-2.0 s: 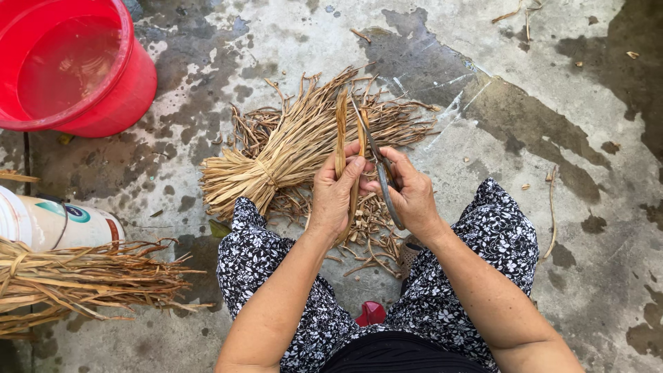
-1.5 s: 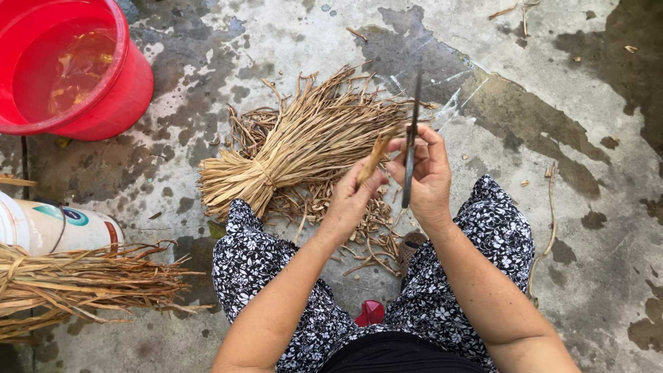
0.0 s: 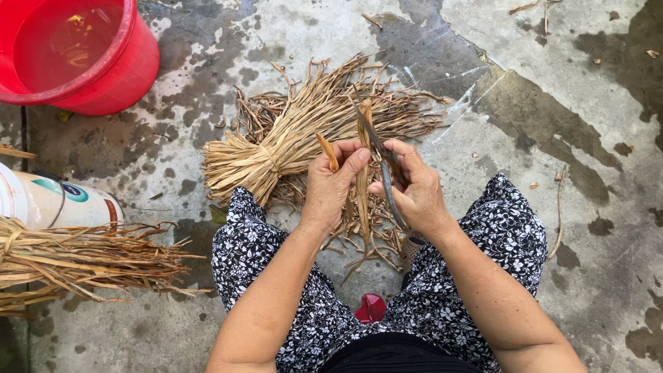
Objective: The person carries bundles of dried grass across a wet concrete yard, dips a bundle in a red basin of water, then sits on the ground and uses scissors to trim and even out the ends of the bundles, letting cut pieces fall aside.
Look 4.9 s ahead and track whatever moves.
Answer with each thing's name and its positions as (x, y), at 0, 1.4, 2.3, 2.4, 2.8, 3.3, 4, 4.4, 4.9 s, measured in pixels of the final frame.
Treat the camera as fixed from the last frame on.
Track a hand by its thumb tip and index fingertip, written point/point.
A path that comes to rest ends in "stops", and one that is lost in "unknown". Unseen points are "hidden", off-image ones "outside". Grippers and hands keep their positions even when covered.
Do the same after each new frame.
metal scissors: (383, 161) (351, 165) (366, 211) (407, 173) (415, 151) (402, 142) (284, 152) (475, 136) (462, 142)
few long dried grass strips: (357, 166) (262, 184) (308, 157) (300, 147) (293, 167) (250, 197) (287, 164) (462, 113) (438, 133)
left hand: (364, 154)/(364, 147) (264, 134)/(272, 128) (317, 140)/(324, 121) (303, 143)/(310, 125) (294, 177)/(307, 161) (263, 186)/(270, 176) (273, 135)/(261, 101) (278, 150)/(264, 118) (278, 161)/(264, 133)
right hand: (369, 186)/(388, 144) (360, 183)/(362, 158) (358, 220)/(360, 189) (386, 192)/(395, 153) (411, 164)/(401, 140) (391, 158)/(389, 142) (272, 174)/(290, 144) (443, 134)/(481, 104) unknown

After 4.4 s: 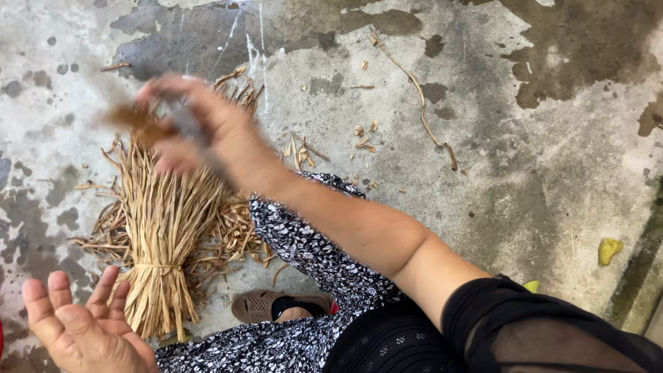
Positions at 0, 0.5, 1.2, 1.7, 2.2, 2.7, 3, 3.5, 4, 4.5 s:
metal scissors: (184, 124) (196, 131) (208, 139) (430, 119) (443, 128) (387, 137) (340, 163) (297, 130) (327, 90) (353, 131)
few long dried grass strips: (140, 122) (172, 147) (197, 166) (96, 252) (67, 298) (75, 300) (85, 300) (136, 233) (288, 141) (364, 134)
thin wavy grass stalk: (420, 98) (420, 98) (420, 98) (420, 98) (402, 80) (369, 67) (348, 99) stops
left hand: (65, 306)/(27, 290) (87, 307)/(49, 297) (238, 193)/(234, 178) (133, 229)/(125, 225) (85, 273)/(77, 275) (96, 279)/(88, 278) (105, 275)/(100, 277) (175, 204)/(163, 197) (261, 164)/(235, 131) (211, 214)/(206, 203)

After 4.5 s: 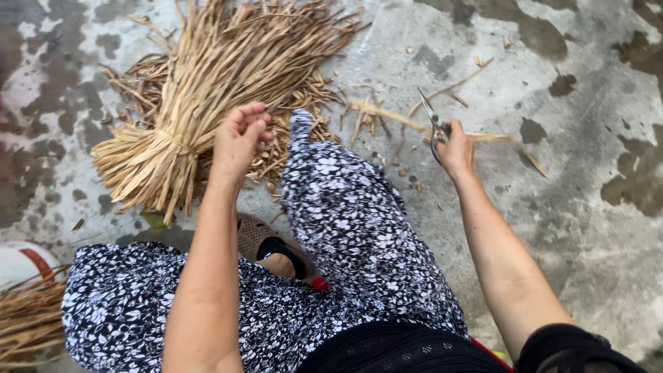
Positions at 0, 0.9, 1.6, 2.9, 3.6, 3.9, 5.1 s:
metal scissors: (434, 122) (247, 121) (312, 147) (202, 38) (228, 127) (247, 146) (265, 193)
tied bundle of pale dried grass: (212, 93) (212, 93) (205, 103) outside outside (174, 215) (199, 232)
few long dried grass strips: (440, 131) (340, 148) stops
left hand: (260, 124)/(261, 110) (232, 171)/(227, 167) (219, 150)/(166, 118) (46, 219)/outside (23, 352)/outside (199, 272)/(162, 260) (193, 245)/(191, 236)
right hand: (437, 134)/(447, 119) (270, 144)/(255, 105) (334, 157)/(324, 134) (203, 83)/(198, 54) (235, 169)/(222, 143) (250, 185)/(241, 158) (269, 223)/(258, 190)

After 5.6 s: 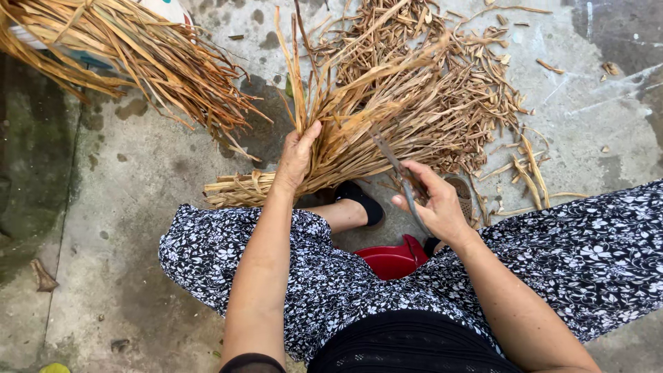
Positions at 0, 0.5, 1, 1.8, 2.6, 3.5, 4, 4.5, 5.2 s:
metal scissors: (401, 174) (413, 159) (394, 158) (385, 165) (384, 165) (423, 159) (409, 151) (411, 153) (421, 166)
tied bundle of pale dried grass: (337, 140) (334, 141) (334, 140) (335, 139) (336, 140) (341, 143) (348, 140) stops
left hand: (317, 125)/(325, 122) (325, 131)/(335, 126) (322, 129)/(337, 128) (325, 129)/(331, 125) (334, 131)/(343, 133) (330, 129)/(341, 120) (348, 149)/(348, 144) (351, 155)/(354, 144) (347, 150)/(350, 146)
right hand: (393, 199)/(403, 163) (396, 171)/(403, 153) (385, 185)/(398, 151) (381, 191)/(391, 159) (381, 193)/(392, 162) (404, 177)/(417, 150) (397, 179)/(416, 145) (399, 179)/(416, 150) (412, 190)/(423, 170)

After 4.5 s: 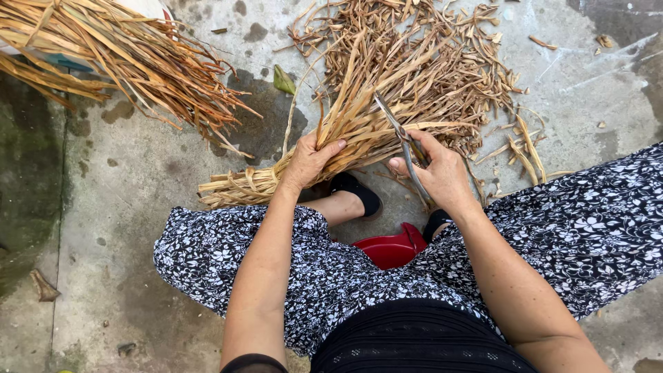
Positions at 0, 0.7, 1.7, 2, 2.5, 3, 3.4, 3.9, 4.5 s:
metal scissors: (402, 138) (413, 150) (415, 143) (412, 154) (378, 158) (427, 132) (446, 130) (385, 165) (389, 165)
tied bundle of pale dried grass: (342, 130) (340, 127) (343, 130) (338, 130) (340, 131) (341, 133) (331, 134) (323, 138) (318, 138)
left hand: (342, 144)/(345, 132) (338, 139)/(341, 135) (352, 153)/(355, 148) (346, 143)/(354, 137) (358, 147)/(354, 140) (353, 154)/(350, 130) (324, 138)/(325, 125) (311, 133)/(310, 119) (293, 119)/(296, 107)
right hand: (391, 165)/(407, 134) (406, 176)/(416, 155) (404, 166)/(412, 142) (399, 181)/(409, 144) (372, 192)/(387, 150) (407, 149)/(414, 134) (426, 142)/(427, 132) (375, 183)/(379, 169) (378, 187)/(381, 163)

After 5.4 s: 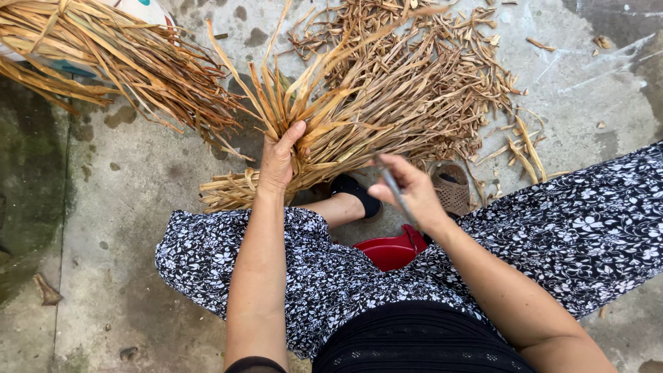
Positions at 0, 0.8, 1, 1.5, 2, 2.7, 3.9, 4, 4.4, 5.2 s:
metal scissors: (387, 178) (375, 169) (390, 154) (374, 171) (376, 169) (374, 169) (387, 157) (390, 157) (393, 156) (401, 157)
left hand: (300, 124)/(300, 113) (315, 132)/(318, 122) (309, 128)/(313, 120) (312, 128)/(317, 120) (320, 133)/(322, 120) (312, 130)/(317, 120) (318, 138)/(323, 123) (320, 140)/(324, 124) (321, 141)/(323, 127) (325, 145)/(329, 130)
right hand: (373, 188)/(376, 161) (364, 188)/(366, 166) (373, 174)/(376, 158) (363, 190)/(364, 168) (363, 188)/(366, 167) (363, 187)/(365, 167) (372, 175)/(379, 151) (372, 175)/(386, 146) (375, 175)/(395, 142) (383, 169)/(389, 146)

